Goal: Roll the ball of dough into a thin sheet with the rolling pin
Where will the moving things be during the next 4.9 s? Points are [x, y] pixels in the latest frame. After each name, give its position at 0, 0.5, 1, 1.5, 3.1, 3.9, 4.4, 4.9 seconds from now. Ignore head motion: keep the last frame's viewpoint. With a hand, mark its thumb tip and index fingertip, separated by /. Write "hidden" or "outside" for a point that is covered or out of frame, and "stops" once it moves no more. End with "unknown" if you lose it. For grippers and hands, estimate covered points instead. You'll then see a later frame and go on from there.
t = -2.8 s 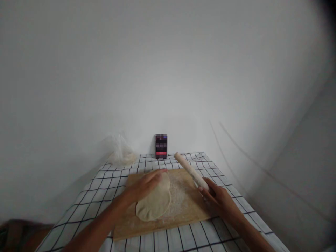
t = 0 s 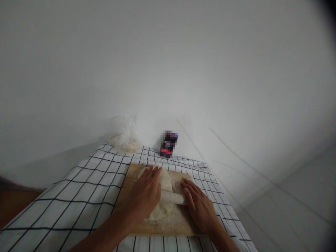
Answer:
wooden rolling pin: [169, 197] [171, 205] [166, 185] [161, 185] [167, 188] [164, 185] [173, 196] [166, 185]
left hand: [157, 183]/[163, 170] [155, 190]/[163, 174] [151, 171]/[154, 178] [152, 175]/[154, 163] [165, 184]/[159, 168] unknown
right hand: [186, 191]/[181, 184] [185, 209]/[182, 197] [180, 184]/[186, 191] [172, 173]/[172, 172] [178, 177]/[172, 172] [173, 170]/[171, 164] [183, 192]/[180, 179] [174, 172]/[172, 167]

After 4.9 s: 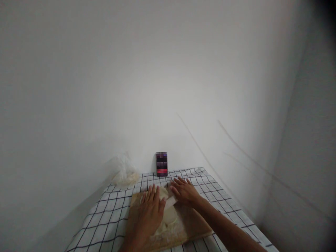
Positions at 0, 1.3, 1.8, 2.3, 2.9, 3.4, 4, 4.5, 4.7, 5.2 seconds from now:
wooden rolling pin: [167, 204] [181, 201] [188, 180] [190, 179] [192, 178] [194, 177] [196, 175] [194, 175] [191, 177] [177, 199]
flattened sheet of dough: [163, 209] [163, 209] [161, 212] [155, 209] [146, 205] [174, 215] [170, 216] [159, 206] [164, 210] [164, 209]
left hand: [163, 202]/[161, 190] [151, 195]/[155, 190] [174, 195]/[162, 186] unknown
right hand: [171, 188]/[170, 184] [200, 207]/[198, 205] [196, 187]/[194, 190] [199, 187]/[196, 190] [200, 187]/[196, 189] [201, 184]/[196, 187] [202, 183]/[197, 188] [201, 184]/[197, 190] [199, 187]/[197, 192] [187, 199]/[192, 203]

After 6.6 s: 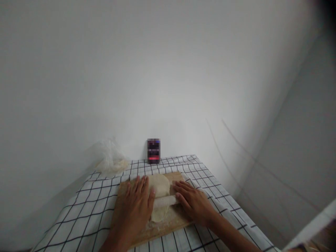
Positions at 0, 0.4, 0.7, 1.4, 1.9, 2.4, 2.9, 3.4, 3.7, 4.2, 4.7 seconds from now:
wooden rolling pin: [162, 202] [162, 200] [160, 195] [167, 212] [162, 195] [164, 197] [170, 213] [163, 195] [164, 193] [164, 195] [163, 196]
left hand: [152, 195]/[150, 181] [152, 195]/[152, 181] [151, 189]/[151, 179] [156, 209]/[155, 189] [150, 188]/[150, 177] [152, 189]/[150, 177] [156, 213]/[156, 192] [153, 191]/[152, 180] [151, 188]/[151, 178] stops
right hand: [176, 195]/[171, 187] [175, 193]/[171, 183] [169, 178]/[166, 171] [183, 220]/[179, 197] [172, 179]/[169, 175] [175, 183]/[171, 178] [185, 218]/[180, 199] [173, 180]/[171, 175] [171, 177]/[169, 173] [157, 140]/[156, 138] [156, 139]/[156, 140]

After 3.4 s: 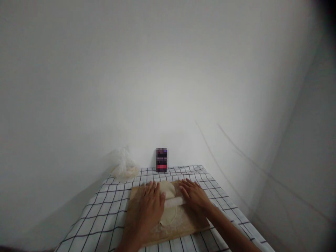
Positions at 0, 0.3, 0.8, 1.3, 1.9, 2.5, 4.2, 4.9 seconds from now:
left hand: [162, 197]/[161, 187] [160, 194]/[160, 185] [160, 196]/[161, 183] [161, 196]/[160, 182] [161, 196]/[161, 182] [161, 196]/[161, 182] [157, 194]/[159, 187] [167, 207]/[164, 192]
right hand: [180, 188]/[178, 184] [179, 185]/[177, 181] [165, 149]/[165, 148] [164, 149]/[164, 149] [163, 153]/[164, 149] [166, 149]/[164, 149] [181, 181]/[184, 190] [187, 199]/[182, 193]

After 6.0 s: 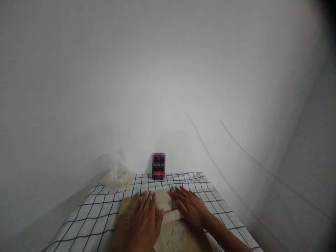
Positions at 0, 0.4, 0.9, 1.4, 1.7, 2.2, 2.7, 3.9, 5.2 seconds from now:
wooden rolling pin: [169, 216] [171, 230] [170, 223] [167, 212] [168, 224] [171, 251] [169, 229] [160, 229] [155, 235]
left hand: [159, 212]/[157, 195] [164, 231]/[162, 205] [161, 222]/[160, 201] [157, 204]/[158, 191] [158, 221]/[159, 200] outside/[165, 242] [158, 227]/[159, 201] [161, 201]/[163, 192] [161, 202]/[162, 191]
right hand: [176, 201]/[171, 193] [184, 231]/[179, 211] [178, 215]/[175, 200] [176, 197]/[172, 191] [182, 215]/[177, 205] outside/[183, 234] [183, 216]/[180, 206] [173, 242]/[174, 251] outside/[159, 243]

